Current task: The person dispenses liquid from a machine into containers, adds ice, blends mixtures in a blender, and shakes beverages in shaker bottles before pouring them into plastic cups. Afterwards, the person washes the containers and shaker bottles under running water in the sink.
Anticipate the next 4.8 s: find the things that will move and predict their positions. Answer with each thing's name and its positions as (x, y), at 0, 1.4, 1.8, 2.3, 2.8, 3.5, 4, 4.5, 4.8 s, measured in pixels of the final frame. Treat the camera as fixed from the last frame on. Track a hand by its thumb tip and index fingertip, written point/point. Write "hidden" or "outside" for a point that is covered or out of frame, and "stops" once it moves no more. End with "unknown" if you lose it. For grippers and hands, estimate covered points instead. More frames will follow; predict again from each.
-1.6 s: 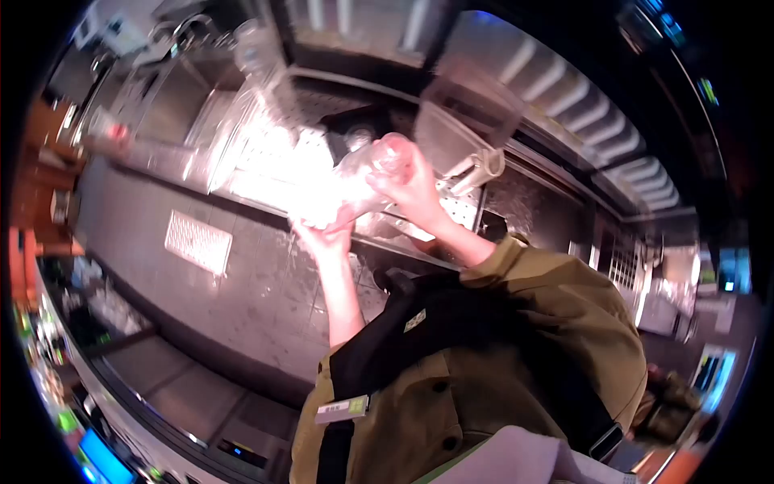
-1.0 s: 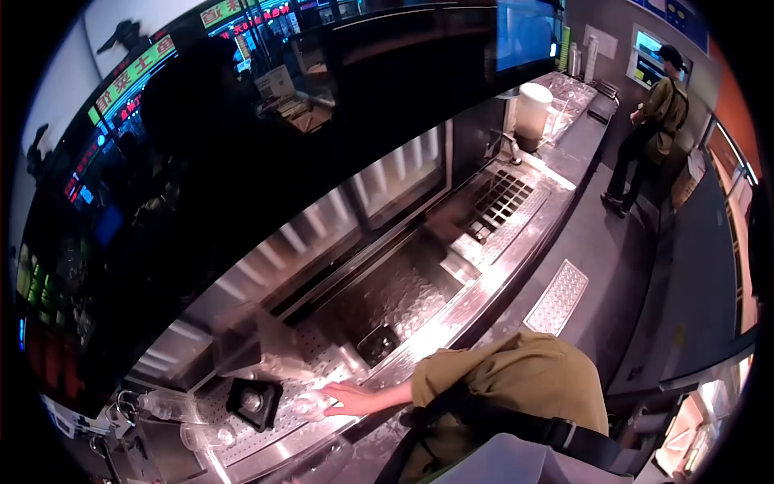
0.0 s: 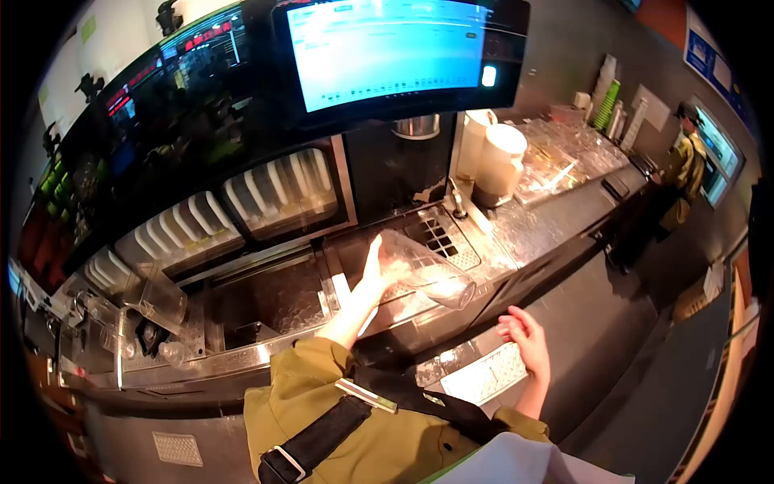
clear shaker bottle: (423, 270) (415, 178) (416, 182) (415, 180) (413, 182) stops
left hand: (377, 238)/(396, 250) (432, 152)/(401, 134) (430, 153)/(400, 136) (434, 150)/(405, 133) (433, 149)/(404, 137) (431, 152)/(394, 135) stops
right hand: (510, 324)/(510, 309) (442, 264)/(454, 237) (448, 280)/(456, 259) stops

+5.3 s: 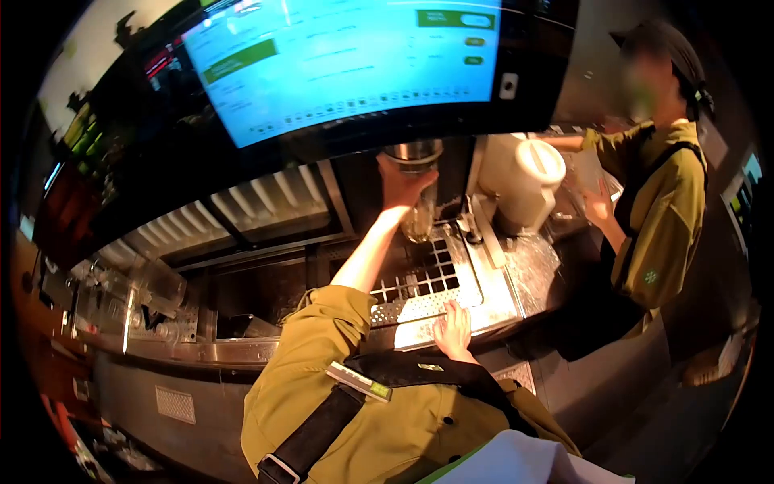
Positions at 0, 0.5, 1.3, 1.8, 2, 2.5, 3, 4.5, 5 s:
clear square blender pitcher: (161, 288) (161, 288) (161, 288) (161, 288) (161, 288) (161, 288) (151, 284) (343, 281) (354, 275)
left hand: (433, 172)/(397, 149) (434, 175)/(393, 147) (431, 194)/(382, 163) (435, 204)/(386, 180) (437, 204)/(387, 182) (424, 212)/(377, 200) (144, 295)/(137, 303) (321, 315)/(320, 299) (330, 301)/(314, 286)
right hand: (439, 321)/(448, 304) (439, 321)/(446, 305) (441, 320)/(447, 305) (439, 319)/(447, 304) (438, 320)/(446, 305) (438, 323)/(445, 306) (443, 315)/(457, 300) (400, 216)/(435, 186) (402, 216)/(435, 187)

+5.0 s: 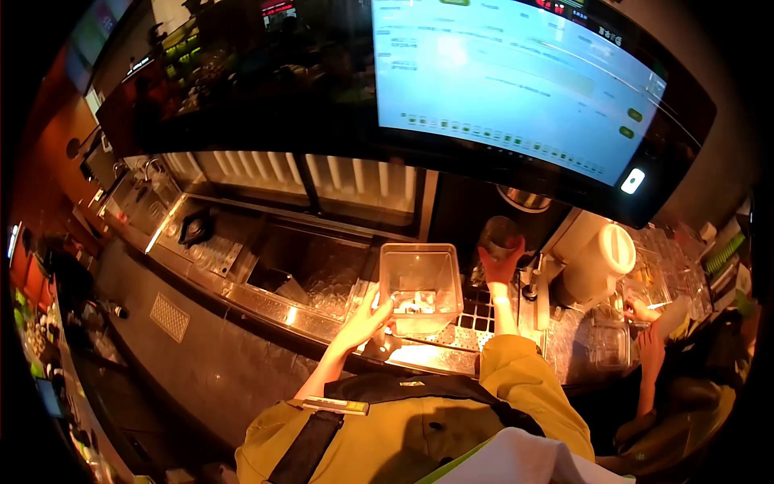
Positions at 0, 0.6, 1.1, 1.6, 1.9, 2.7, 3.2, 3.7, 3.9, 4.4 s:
clear shaker bottle: (498, 244) (502, 245) (530, 303) (483, 328) (468, 320) (455, 319) (459, 320) (459, 317) (481, 318) (523, 346)
clear square blender pitcher: (420, 287) (419, 282) (461, 257) (499, 256) stops
tall translucent white container: (669, 319) (669, 319) (669, 319) (669, 319) (669, 319) (669, 319) (669, 319) (578, 336) (567, 332) (582, 331)
left hand: (393, 303)/(379, 281) (394, 317)/(379, 279) (442, 280)/(429, 248) (473, 366)/(481, 299) (476, 347)/(465, 292) (468, 346)/(455, 294) (468, 346)/(452, 295) (473, 342)/(455, 286) (486, 346)/(475, 283) (507, 371)/(520, 309)
right hand: (481, 249)/(521, 235) (483, 247)/(523, 235) (511, 309)/(556, 297) (480, 348)/(518, 320) (596, 257)/(621, 254) (527, 360)/(542, 363) (555, 332)/(571, 338) (570, 346)/(587, 351) (560, 349)/(583, 338) (564, 350)/(547, 320)

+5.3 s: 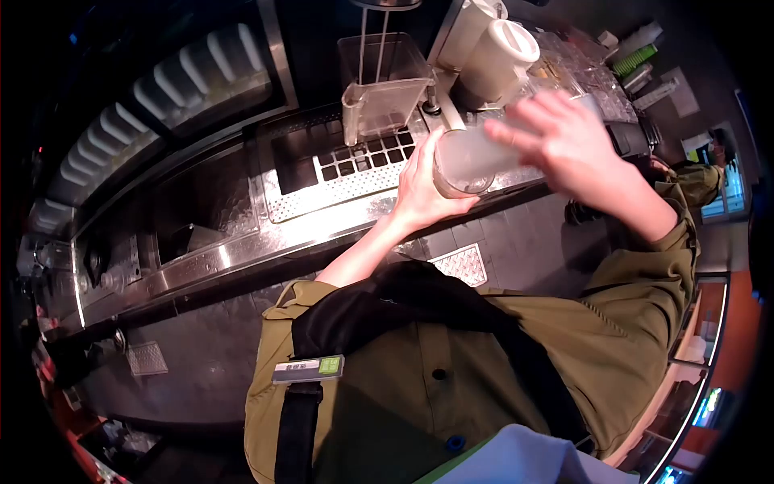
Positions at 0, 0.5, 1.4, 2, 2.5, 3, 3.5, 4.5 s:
clear shaker bottle: (462, 166) (274, 232) (92, 280) (90, 271) (90, 275) (94, 277) (92, 274) (85, 270)
tall translucent white container: (514, 139) (178, 273) (95, 236) stops
metal ice scoop: hidden hidden hidden (181, 242) (255, 227) (208, 219) (75, 246) (225, 238)
left hand: (472, 205)/(440, 130) (269, 286)/(204, 222) (92, 273)/(77, 294) (83, 267)/(60, 263) (80, 259)/(59, 257) (68, 259)/(63, 261) (60, 271)/(61, 263) (56, 287)/(62, 272)
right hand: (527, 159)/(493, 124) (229, 259)/(169, 240) (106, 238)/(99, 226) (180, 233)/(191, 225) (262, 214)/(259, 213) (210, 203)/(214, 204) (66, 223)/(72, 215) (230, 219)/(236, 217)

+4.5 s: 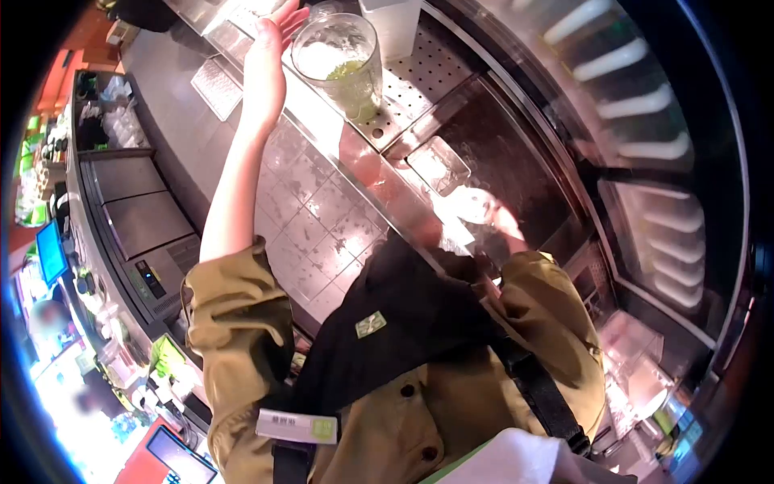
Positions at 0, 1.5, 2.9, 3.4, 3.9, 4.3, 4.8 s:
clear shaker bottle: (342, 65) (342, 65) (157, 161) (168, 382) (214, 339) (189, 388) (168, 314)
clear domed shaker lid: hidden (242, 13) (240, 264) (274, 406) (306, 361) (294, 404) (288, 397)
metal ice scoop: (461, 207) (439, 166) hidden hidden hidden hidden hidden
left hand: (257, 21)/outside (244, 22)/(231, 2) (254, 86)/(291, 70) (121, 206)/(135, 146) (148, 96)/(226, 19) (125, 145)/(206, 56) (118, 180)/(163, 111)
right hand: (487, 211)/(490, 213) (456, 170)/(464, 174) (248, 315)/(196, 284) (285, 418)/(305, 426) (291, 439)/(333, 455) (303, 464)/(337, 480) (287, 407)/(293, 343)

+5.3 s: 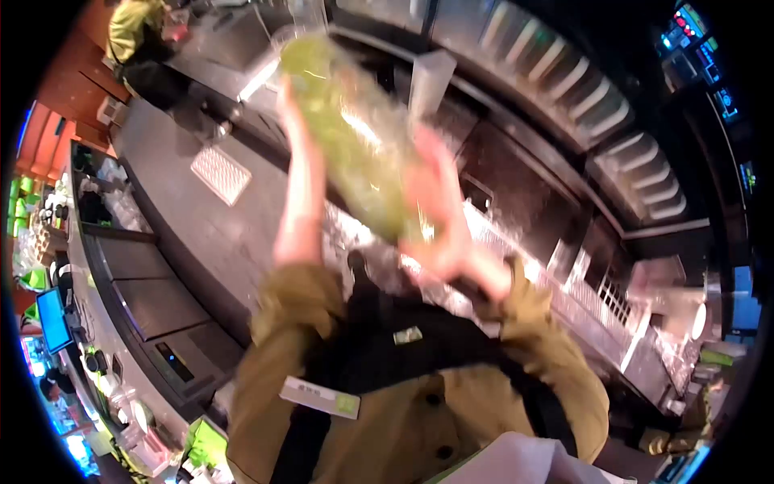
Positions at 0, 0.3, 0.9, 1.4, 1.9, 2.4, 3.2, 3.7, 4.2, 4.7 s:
clear shaker bottle: (335, 111) (304, 78) (239, 92) (284, 98) (300, 171) (301, 128) (310, 91) (308, 89) (309, 85) (314, 84)
clear domed shaker lid: (397, 200) (349, 126) (267, 155) (320, 80) (313, 133) (304, 88) (384, 50) (388, 64) stops
tall translucent white container: (429, 82) (429, 82) (429, 82) (429, 82) (429, 82) (424, 72) (357, 30) stops
left hand: (280, 87)/(304, 63) (264, 69)/(280, 58) (231, 68)/(250, 54) (279, 112)/(268, 95) (299, 175)/(300, 121) (301, 128)/(281, 95) (330, 99)/(334, 40) (325, 98)/(353, 42) (329, 91)/(361, 38) (330, 91)/(362, 39)
right hand: (406, 222)/(415, 133) (325, 197)/(338, 113) (267, 173)/(256, 120) (302, 71)/(310, 58) (321, 98)/(338, 71) (409, 89)/(424, 100) (409, 21)/(397, 33) (414, 37)/(401, 55) (419, 39)/(406, 57) (420, 40)/(407, 56)

